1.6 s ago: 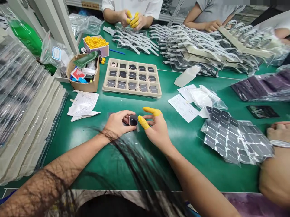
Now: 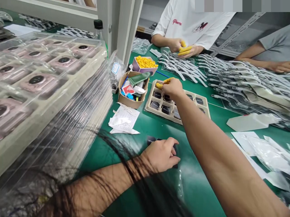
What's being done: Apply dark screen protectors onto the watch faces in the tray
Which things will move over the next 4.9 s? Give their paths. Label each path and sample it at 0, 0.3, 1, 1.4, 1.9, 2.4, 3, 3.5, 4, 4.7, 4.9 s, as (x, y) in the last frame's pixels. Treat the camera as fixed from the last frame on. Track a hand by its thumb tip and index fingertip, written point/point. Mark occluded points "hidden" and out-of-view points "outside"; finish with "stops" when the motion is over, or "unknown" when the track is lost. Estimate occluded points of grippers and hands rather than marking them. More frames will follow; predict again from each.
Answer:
pink smartwatch body: (160, 85) (166, 98) (193, 160) (189, 151) (194, 155) (185, 145) (187, 151) (188, 154) (191, 159) stops
clear sheet of dark screen protectors: (168, 176) (168, 176) (168, 176) (168, 176) (168, 176) (168, 176) (161, 172) (166, 171) stops
dark screen protector: hidden hidden hidden hidden hidden hidden hidden (201, 164) (190, 159) (183, 157) (183, 158)
left hand: (181, 162)/(183, 148) (186, 168)/(179, 142) (186, 168)/(184, 145) (189, 163)/(178, 140) (192, 166)/(181, 144) (190, 152)/(175, 136) (187, 156)/(176, 144) (182, 162)/(181, 143) (179, 163)/(185, 148) (179, 166)/(186, 151) (177, 165)/(186, 151)

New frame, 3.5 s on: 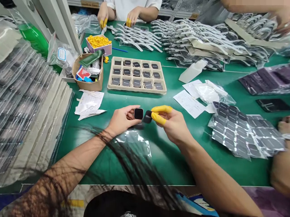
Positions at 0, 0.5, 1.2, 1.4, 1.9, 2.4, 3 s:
pink smartwatch body: (138, 113) (141, 117) (141, 119) (141, 119) (141, 119) (139, 116) (138, 113)
dark screen protector: (148, 117) (143, 117) (142, 118) (142, 119) (142, 118) (139, 116) (138, 113)
left hand: (141, 122)/(140, 108) (140, 125)/(143, 111) (141, 126)/(145, 113) (140, 126)/(144, 113) (140, 126)/(144, 113) (141, 124)/(142, 112) (142, 122)/(140, 111)
right hand: (148, 119)/(152, 116) (144, 115)/(147, 114) (142, 118)/(145, 115) (142, 118)/(145, 115) (142, 118)/(145, 114) (151, 109)/(152, 100) (145, 113)/(142, 103)

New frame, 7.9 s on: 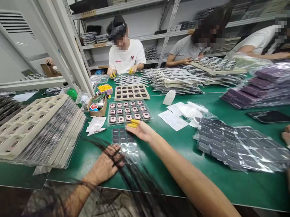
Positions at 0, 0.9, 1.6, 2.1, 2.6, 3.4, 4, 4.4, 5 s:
pink smartwatch body: (146, 115) hidden (127, 125) hidden hidden (129, 128) (130, 128) (129, 129) (128, 127)
clear sheet of dark screen protectors: (125, 143) (131, 141) (132, 145) stops
small white wiping cloth: (96, 131) (96, 131) (96, 131) (96, 131) (124, 123) (130, 130) (135, 124) (134, 124) (142, 121)
left hand: (122, 163)/(131, 154) (144, 115)/(145, 115) (135, 127)/(130, 125) unknown
right hand: (132, 119)/(133, 120) (135, 130)/(136, 132) (145, 122)/(147, 129) (118, 127)/(121, 128) (123, 121)/(126, 122) (130, 128)/(130, 129) (132, 124)/(136, 127) (133, 123)/(137, 125) (141, 137)/(139, 129)

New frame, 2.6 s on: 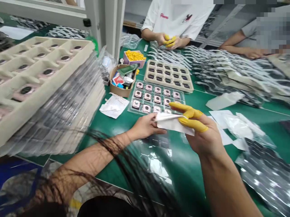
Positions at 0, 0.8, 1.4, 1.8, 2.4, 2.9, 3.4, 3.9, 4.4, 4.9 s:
clear sheet of dark screen protectors: (155, 151) (155, 151) (155, 151) (155, 151) (155, 151) (156, 145) (153, 142) stops
small white wiping cloth: (173, 122) (166, 129) (177, 123) (175, 123) (191, 123) stops
dark screen protector: hidden hidden hidden hidden hidden hidden (169, 126) (166, 129) stops
left hand: (168, 135)/(163, 122) (167, 137)/(165, 124) (166, 136)/(165, 124) (165, 137)/(165, 125) (167, 133)/(164, 122) (164, 133)/(160, 123) (163, 135)/(165, 122) (162, 137)/(166, 125) stops
right hand: (172, 118)/(175, 122) (164, 126)/(165, 127) (170, 122)/(172, 126) (171, 120)/(173, 123) (175, 141)/(177, 131) (167, 135)/(165, 135) (175, 126)/(173, 124) (168, 128)/(170, 126) (166, 128)/(169, 126) (166, 127)/(168, 126)

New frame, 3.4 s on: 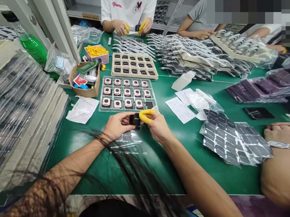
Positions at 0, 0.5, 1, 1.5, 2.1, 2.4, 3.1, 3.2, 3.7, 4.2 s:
pink smartwatch body: (133, 120) (135, 122) (134, 122) (135, 122) (133, 119) (133, 119) (155, 101) (157, 108) hidden hidden
dark screen protector: (137, 119) (136, 122) (135, 122) (135, 122) (133, 118) (133, 118) (155, 101) (157, 108) hidden hidden
left hand: (136, 128)/(136, 115) (135, 130)/(137, 117) (133, 129)/(137, 118) (133, 129)/(137, 118) (136, 128)/(135, 115) (138, 127)/(135, 115) (138, 129)/(133, 110) (137, 128)/(133, 111) (135, 126)/(133, 113) (139, 127)/(131, 110)
right hand: (139, 118)/(141, 115) (136, 121)/(140, 118) (134, 121)/(139, 118) (134, 120)/(139, 118) (133, 129)/(129, 120) (154, 112)/(155, 106) (151, 104)/(155, 100) (152, 105)/(155, 101) (138, 106)/(139, 102) (133, 112)/(139, 105)

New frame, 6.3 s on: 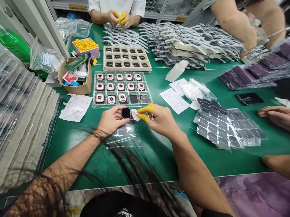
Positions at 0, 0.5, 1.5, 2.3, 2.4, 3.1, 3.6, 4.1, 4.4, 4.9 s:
pink smartwatch body: (126, 113) (117, 107) (120, 107) (129, 118) (129, 118) (128, 115) (130, 118) (132, 110) (132, 106) (133, 99)
pink smartwatch body: (122, 98) (122, 98) (122, 98) (122, 98) (122, 98) (122, 98) (122, 98) (122, 98) (122, 100) (128, 117)
small white wiping cloth: (135, 115) (156, 108) stops
dark screen protector: hidden hidden (133, 134) (130, 118) (130, 118) (128, 114) (131, 117) (132, 110) (132, 106) (133, 99)
left hand: (130, 121)/(127, 109) (124, 113)/(118, 104) (128, 114)/(121, 105) (129, 125)/(132, 113) (129, 125)/(132, 113) (131, 122)/(130, 111) (133, 125)/(132, 110) (130, 121)/(127, 109) (129, 118)/(124, 106) (134, 126)/(131, 111)
right hand: (144, 113)/(142, 111) (124, 126)/(120, 121) (131, 126)/(133, 129) (131, 113)/(133, 115) (131, 113)/(134, 115) (132, 115)/(133, 104) (130, 114)/(132, 105) (123, 98)/(126, 96) (118, 101)/(123, 98) (126, 117)/(130, 116)

